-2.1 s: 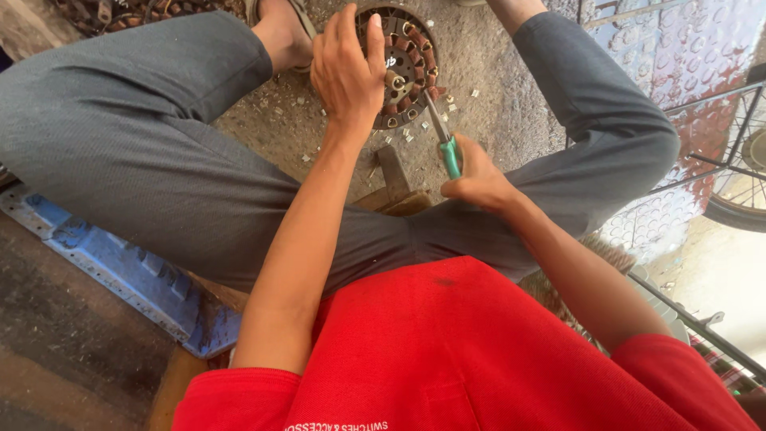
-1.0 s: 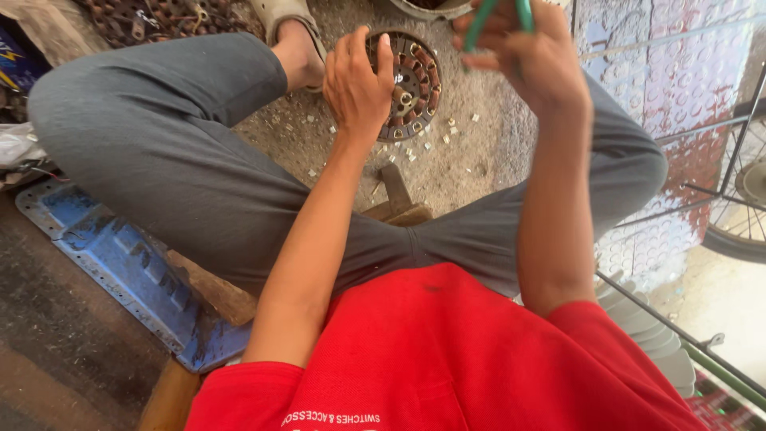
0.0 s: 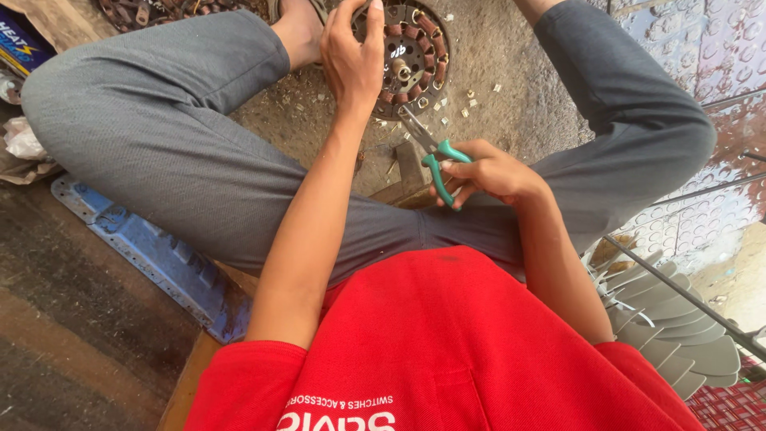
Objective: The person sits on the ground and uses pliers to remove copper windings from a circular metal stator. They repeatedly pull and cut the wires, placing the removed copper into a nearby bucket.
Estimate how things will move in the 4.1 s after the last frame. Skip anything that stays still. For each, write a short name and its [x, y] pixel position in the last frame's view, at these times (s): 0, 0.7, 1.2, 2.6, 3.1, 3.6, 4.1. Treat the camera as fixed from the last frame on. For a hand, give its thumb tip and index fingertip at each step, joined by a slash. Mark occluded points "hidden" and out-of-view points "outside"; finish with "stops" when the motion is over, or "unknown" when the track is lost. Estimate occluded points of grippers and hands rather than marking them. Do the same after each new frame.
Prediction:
green-handled pliers: [434, 151] [417, 164] [422, 146] [478, 62] [412, 154] [429, 154] [445, 156]
round metal stator with copper windings: [399, 60] [401, 61] [398, 59] [366, 55] [376, 62] [378, 67] [388, 66]
left hand: [374, 6]/[365, 2] [378, 5]/[365, 1] [418, 22]/outside [375, 25]/outside [373, 39]/[331, 20] [368, 36]/[322, 20] [386, 35]/[345, 22]
right hand: [443, 164]/[431, 169] [418, 177]/[395, 177] [422, 154]/[408, 161] [473, 92]/[457, 76] [416, 170]/[404, 169] [441, 164]/[423, 163] [449, 163]/[433, 167]

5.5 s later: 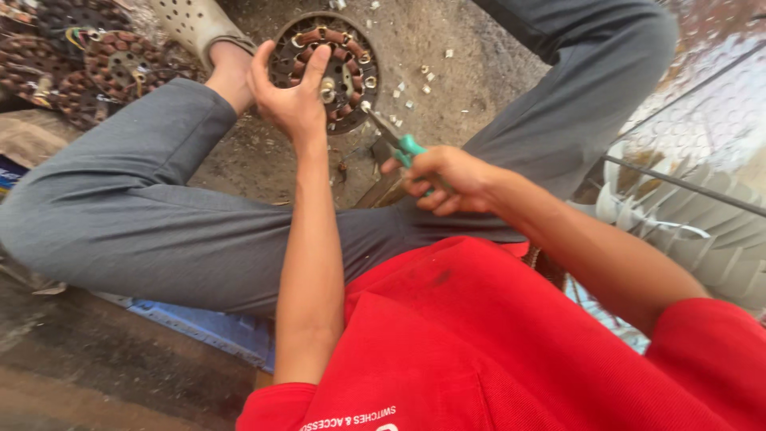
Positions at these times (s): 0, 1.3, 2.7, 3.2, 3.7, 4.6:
green-handled pliers: [402, 147] [405, 123] [437, 108] [409, 104] [414, 100] [404, 108]
round metal stator with copper windings: [322, 73] [325, 75] [330, 73] [328, 74] [331, 74] [341, 73]
left hand: [321, 49]/[269, 44] [327, 49]/[273, 43] [333, 47]/[280, 42] [332, 45]/[282, 40] [334, 45]/[285, 42] [332, 41]/[299, 39]
right hand: [411, 178]/[387, 174] [428, 151]/[389, 156] [444, 150]/[416, 129] [429, 134]/[397, 134] [425, 131]/[402, 131] [390, 5]/outside

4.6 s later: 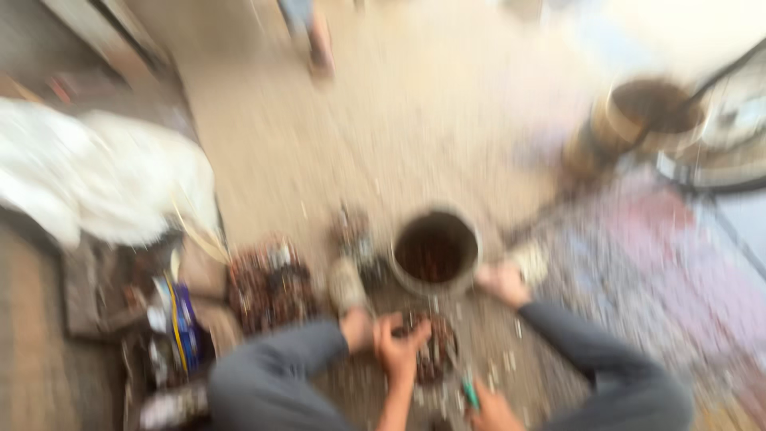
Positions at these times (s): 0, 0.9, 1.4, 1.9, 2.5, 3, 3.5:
round metal stator with copper windings: [425, 347] hidden hidden [415, 302] [419, 326] [414, 340] [409, 347]
right hand: [470, 315]/[470, 305] [465, 263]/[462, 255] [455, 254]/[451, 246] [458, 253]/[453, 245] [452, 267]/[448, 257] [460, 345]/[444, 315] outside

